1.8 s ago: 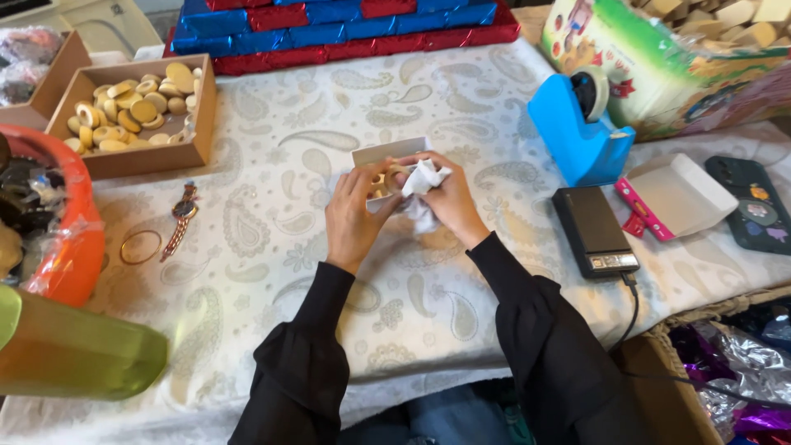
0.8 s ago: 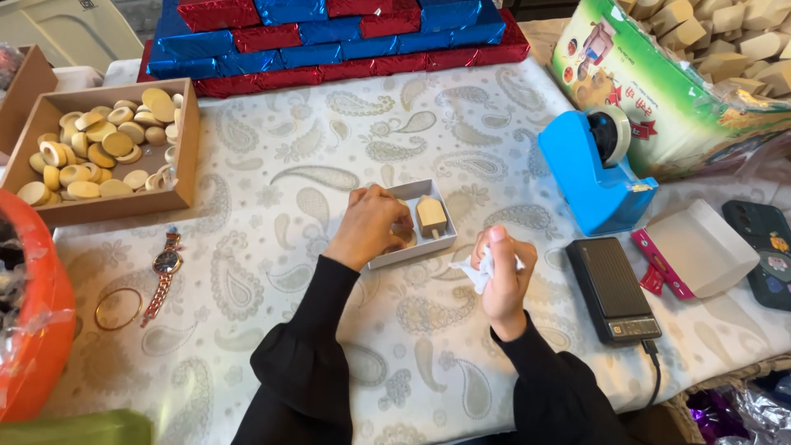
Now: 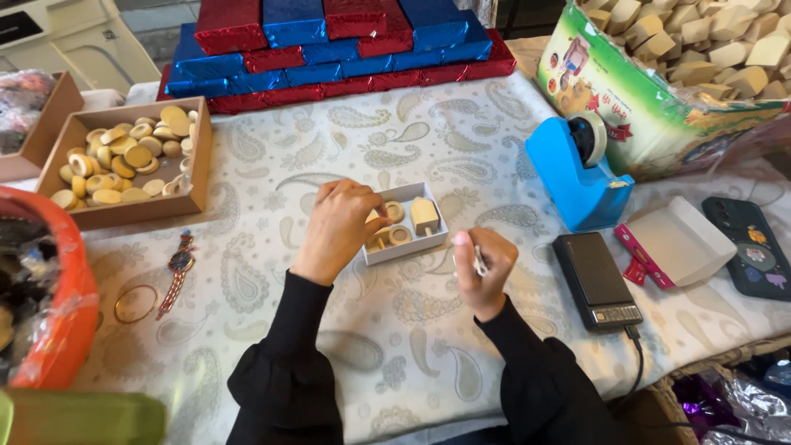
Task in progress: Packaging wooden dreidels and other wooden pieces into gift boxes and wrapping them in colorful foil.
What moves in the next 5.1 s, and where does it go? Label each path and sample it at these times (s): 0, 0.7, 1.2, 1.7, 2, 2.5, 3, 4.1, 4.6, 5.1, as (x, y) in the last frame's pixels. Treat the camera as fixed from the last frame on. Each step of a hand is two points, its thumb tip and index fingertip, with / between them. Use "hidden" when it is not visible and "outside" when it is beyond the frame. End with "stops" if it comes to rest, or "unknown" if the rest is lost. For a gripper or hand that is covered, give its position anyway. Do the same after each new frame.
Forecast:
white cloth: (480, 260) (448, 250) (578, 185) (743, 174) (673, 216) (679, 192) (449, 195) (400, 245) (458, 214) (460, 223)
floral gift box lid with pink sides: (675, 244) (675, 244) (675, 244) (675, 244) (674, 256) (669, 220) (383, 207) (342, 244) (375, 196) (382, 215)
left hand: (385, 223)/(380, 218) outside outside unknown
right hand: (466, 234)/(471, 260) (427, 232)/(441, 246) (563, 168)/(576, 189) (732, 165)/(738, 171) (643, 236)/(674, 223) (659, 221)/(683, 208) (426, 175)/(422, 175) (373, 231)/(369, 194) (441, 175)/(437, 169) (430, 201)/(434, 205)

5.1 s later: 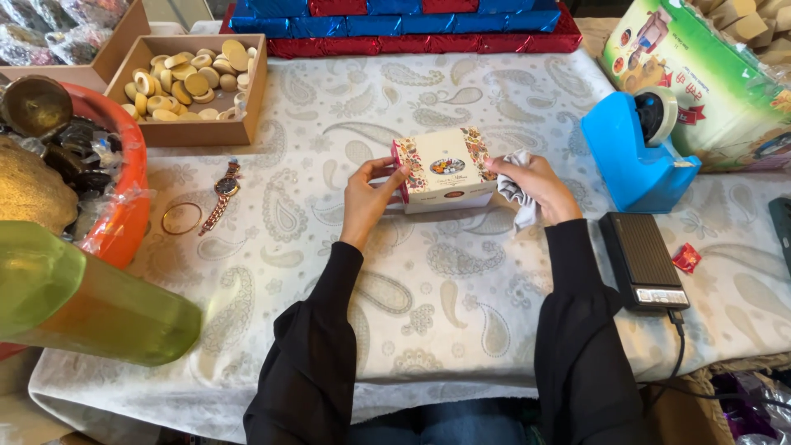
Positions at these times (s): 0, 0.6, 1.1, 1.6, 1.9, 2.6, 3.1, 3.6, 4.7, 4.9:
white cloth: (517, 188) (513, 192) (504, 158) (456, 163) (450, 174) (419, 179) (420, 182) (427, 165) (429, 159) (421, 190)
left hand: (405, 168)/(393, 158) (406, 174)/(397, 162) (333, 138)/(273, 111) (260, 133)/(257, 101) (345, 123)/(326, 114) (438, 215)/(399, 144) (437, 215)/(396, 146) stops
right hand: (489, 161)/(491, 167) (485, 174)/(491, 179) (523, 129)/(522, 136) (443, 165)/(452, 147) (448, 183)/(441, 162) (434, 189)/(419, 171) (437, 188)/(417, 180) (429, 181)/(418, 160) (434, 171)/(428, 153) (436, 190)/(421, 174)

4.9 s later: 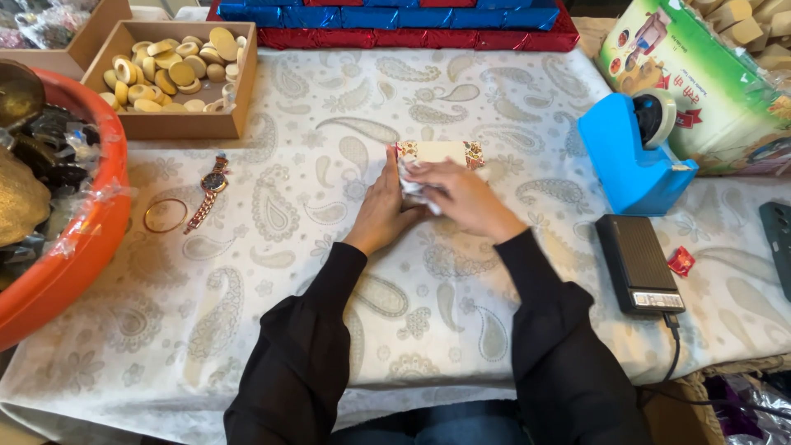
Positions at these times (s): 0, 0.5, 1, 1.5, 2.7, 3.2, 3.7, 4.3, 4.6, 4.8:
white cloth: (415, 188) (416, 179) (416, 164) (448, 182) (447, 183) (448, 154) (463, 153) (470, 155) (416, 187) (442, 156)
right hand: (430, 188)/(415, 172) (431, 186)/(412, 178) (421, 177)/(420, 168) (449, 191)/(448, 184) (453, 192)/(448, 189) (446, 167)/(437, 148) (471, 175)/(457, 160) (481, 169)/(466, 154) (429, 204)/(414, 191) (442, 176)/(431, 162)

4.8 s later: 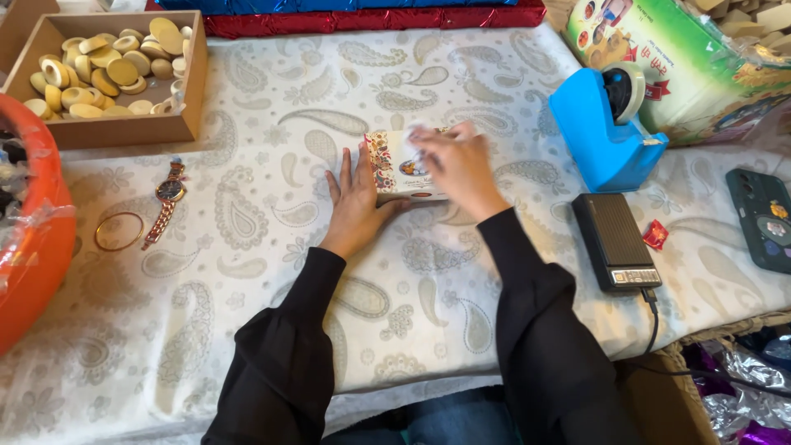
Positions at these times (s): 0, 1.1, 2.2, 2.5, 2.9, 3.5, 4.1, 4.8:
white cloth: (417, 143) (409, 146) (413, 148) (464, 123) (420, 141) (419, 215) (280, 130) (139, 43)
left hand: (410, 205)/(361, 146) (411, 206)/(363, 145) (408, 211)/(365, 148) (413, 207)/(365, 148) (410, 206)/(364, 147) (407, 217)/(363, 145) (386, 161)/(404, 127) (241, 52)/(195, 9)
right hand: (417, 165)/(405, 151) (399, 171)/(412, 130) (391, 186)/(383, 149) (434, 169)/(432, 158) (400, 162)/(396, 130) (411, 209)/(396, 192) (425, 153)/(393, 144) (428, 158)/(378, 162)

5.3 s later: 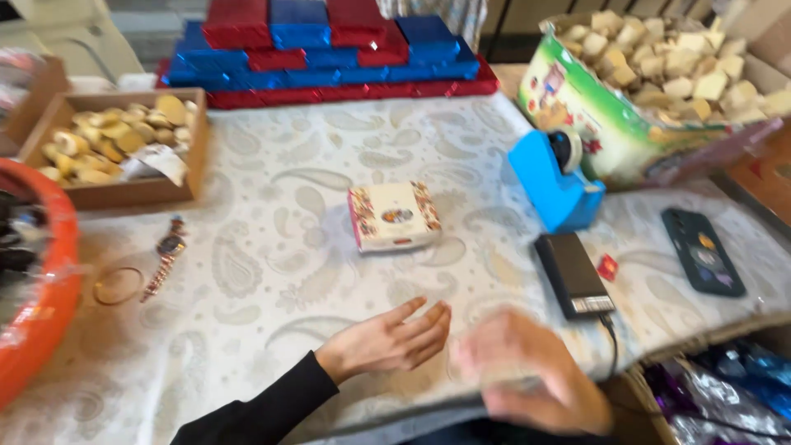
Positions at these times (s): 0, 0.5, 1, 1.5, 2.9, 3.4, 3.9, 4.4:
dark blue foil sheet: hidden hidden hidden hidden hidden outside (770, 379) (783, 357)
silver foil sheet: (704, 414) (704, 414) (704, 414) (704, 414) outside outside outside outside
left hand: (422, 340)/(443, 323) outside outside (653, 415)/(660, 400) (596, 400)/(597, 368) outside (764, 357)/(777, 351) (759, 326)/(784, 318)

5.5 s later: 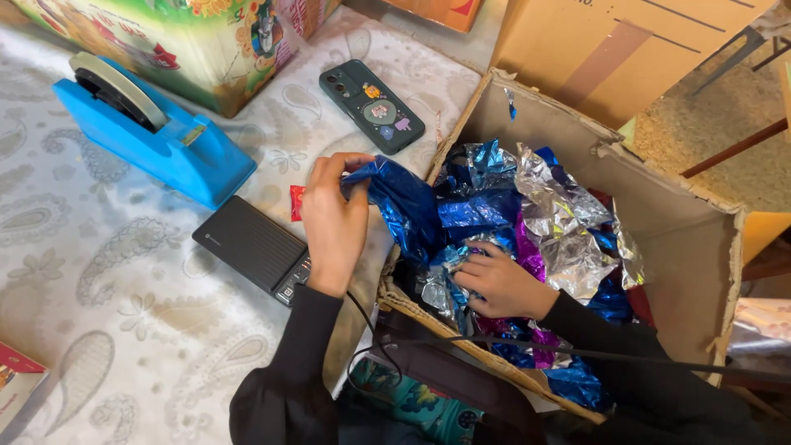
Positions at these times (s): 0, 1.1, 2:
dark blue foil sheet: (402, 204) (367, 231) (320, 197)
left hand: (361, 179)/(366, 159) (296, 202)/(289, 178) (444, 250)/(446, 234)
right hand: (471, 295)/(462, 283) (443, 257)/(453, 218) (472, 261)/(467, 248)

